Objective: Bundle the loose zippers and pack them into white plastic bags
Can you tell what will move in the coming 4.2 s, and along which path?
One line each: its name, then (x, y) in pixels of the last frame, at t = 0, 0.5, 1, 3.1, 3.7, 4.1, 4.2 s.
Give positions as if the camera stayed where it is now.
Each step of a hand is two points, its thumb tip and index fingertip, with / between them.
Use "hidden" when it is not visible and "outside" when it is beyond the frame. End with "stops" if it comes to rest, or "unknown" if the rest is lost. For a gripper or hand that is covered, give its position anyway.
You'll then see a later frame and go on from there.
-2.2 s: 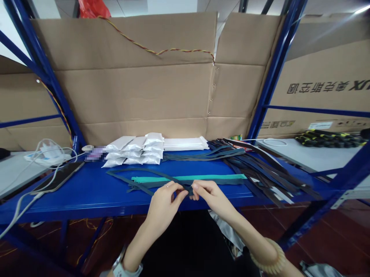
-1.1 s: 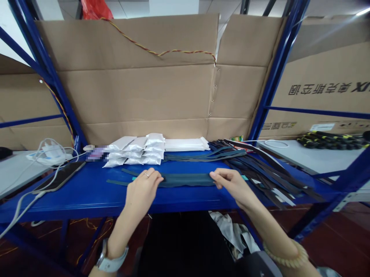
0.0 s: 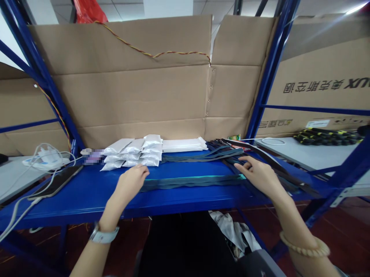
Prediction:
dark teal zipper: (194, 159) (198, 159) (198, 159) (171, 181) (157, 192) (150, 202) (148, 205)
left hand: (147, 172)/(148, 175) (166, 161)/(171, 163) (168, 154)/(171, 156) (114, 167)/(105, 164) (187, 196)/(187, 202) (187, 199)/(185, 205) (187, 200)/(185, 206)
right hand: (236, 165)/(239, 160) (229, 168)/(229, 163) (215, 174)/(214, 171) (222, 173)/(227, 181) (191, 186)/(194, 203) (186, 195)/(194, 195) (187, 195)/(190, 192)

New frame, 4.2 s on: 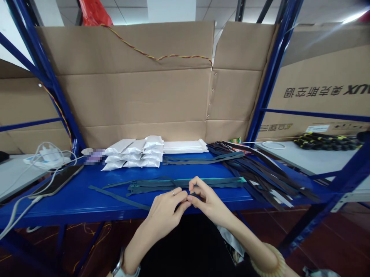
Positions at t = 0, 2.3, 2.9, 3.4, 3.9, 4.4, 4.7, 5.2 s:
dark teal zipper: (149, 205) (183, 184) (183, 184) (183, 184) (183, 184) hidden hidden hidden
gray zipper: (205, 162) (205, 162) (211, 160) (211, 159) (215, 160) (217, 171) (192, 186) (171, 175)
left hand: (188, 201)/(186, 207) (97, 156)/(94, 153) (168, 162)/(172, 165) (168, 162)/(171, 164) (175, 161)/(178, 164) (183, 190)/(187, 197) (154, 176)/(154, 179) (117, 172)/(118, 173)
right hand: (188, 196)/(192, 193) (211, 185)/(208, 179) (214, 184)/(213, 186) (220, 183)/(219, 184) (206, 181)/(204, 182) (189, 196)/(191, 203) (207, 180)/(207, 185) (228, 172)/(230, 177)

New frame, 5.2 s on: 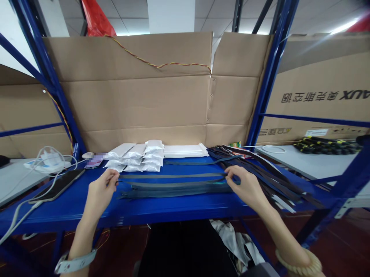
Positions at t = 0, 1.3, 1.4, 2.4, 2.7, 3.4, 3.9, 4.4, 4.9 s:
gray zipper: (172, 180) (177, 187) (177, 188) (148, 195) (154, 192) (157, 188) (159, 195) (158, 196) (146, 198)
left hand: (118, 177)/(119, 177) (89, 174)/(90, 173) (91, 175)/(92, 172) (200, 199)/(199, 198) (201, 190)/(199, 190) (205, 192)/(202, 192) (209, 197)/(208, 198) (206, 196)/(205, 197) (190, 193)/(193, 192)
right hand: (229, 177)/(231, 182) (226, 180)/(228, 185) (225, 180)/(227, 185) (201, 190)/(202, 195) (205, 188)/(205, 192) (207, 192)/(209, 198) (215, 202)/(212, 204) (212, 196)/(212, 200) (202, 192)/(206, 201)

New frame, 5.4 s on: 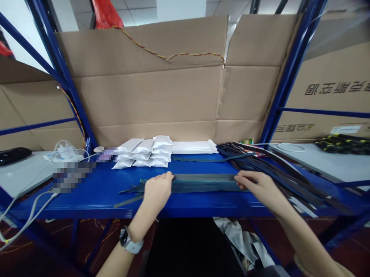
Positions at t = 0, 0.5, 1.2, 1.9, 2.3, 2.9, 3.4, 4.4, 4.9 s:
gray zipper: (185, 178) (189, 179) (199, 185) (199, 185) (199, 185) (199, 185) (199, 185) hidden hidden
dark teal zipper: (207, 161) (207, 161) (215, 160) (221, 162) (216, 175) (216, 174) (211, 175) (194, 182) (183, 171)
left hand: (172, 178)/(169, 180) (133, 179)/(129, 183) (183, 162)/(186, 163) (190, 169)/(194, 163) (202, 202)/(195, 199) (199, 204)/(196, 210) (201, 204)/(195, 211) (157, 180)/(150, 193) (115, 167)/(103, 184)
right hand: (235, 178)/(239, 187) (248, 176)/(251, 185) (246, 175)/(245, 172) (223, 182)/(221, 182) (199, 204)/(198, 206) (198, 205)/(204, 216) (200, 210)/(203, 219) (227, 185)/(228, 194) (255, 174)/(258, 181)

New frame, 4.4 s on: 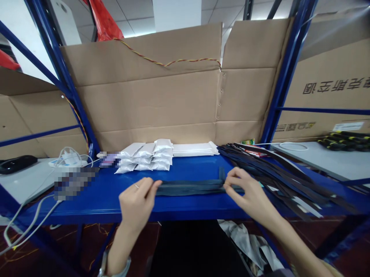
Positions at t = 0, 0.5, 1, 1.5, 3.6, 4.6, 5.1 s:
dark teal zipper: (194, 183) (183, 173) (184, 183) (160, 208) (198, 178) hidden hidden
bundle of teal and gray zippers: (194, 190) (194, 190) (194, 190) (194, 190) (194, 190) (189, 184) (187, 157)
left hand: (158, 182)/(151, 195) (117, 171)/(106, 188) (191, 198)/(187, 201) (197, 204)/(195, 209) (138, 184)/(135, 187) (187, 192)/(191, 185) (186, 161)/(186, 150)
right hand: (227, 186)/(229, 194) (255, 174)/(257, 181) (210, 189)/(221, 206) (201, 200)/(212, 217) (256, 167)/(259, 179) (197, 187)/(194, 186) (190, 160)/(188, 152)

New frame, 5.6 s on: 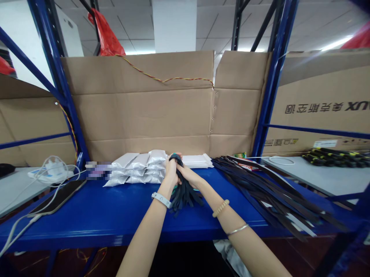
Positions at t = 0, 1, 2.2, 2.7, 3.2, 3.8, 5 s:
bundle of teal and gray zippers: (182, 181) (204, 166) (196, 156) (196, 166) (193, 179) (197, 185) (195, 175)
white plastic bag: hidden hidden (179, 141) (172, 151) (148, 149) (165, 149) (167, 145)
left hand: (177, 159)/(180, 156) (180, 165)/(180, 166) (191, 160)/(188, 154) (184, 155)/(178, 149) (154, 150)/(164, 146) (179, 156)/(182, 154) (186, 159)/(184, 155)
right hand: (174, 163)/(171, 165) (200, 162)/(197, 159) (190, 152)/(192, 150) (186, 167)/(189, 163) (182, 183)/(185, 182) (182, 180)/(184, 177) (184, 172)/(183, 173)

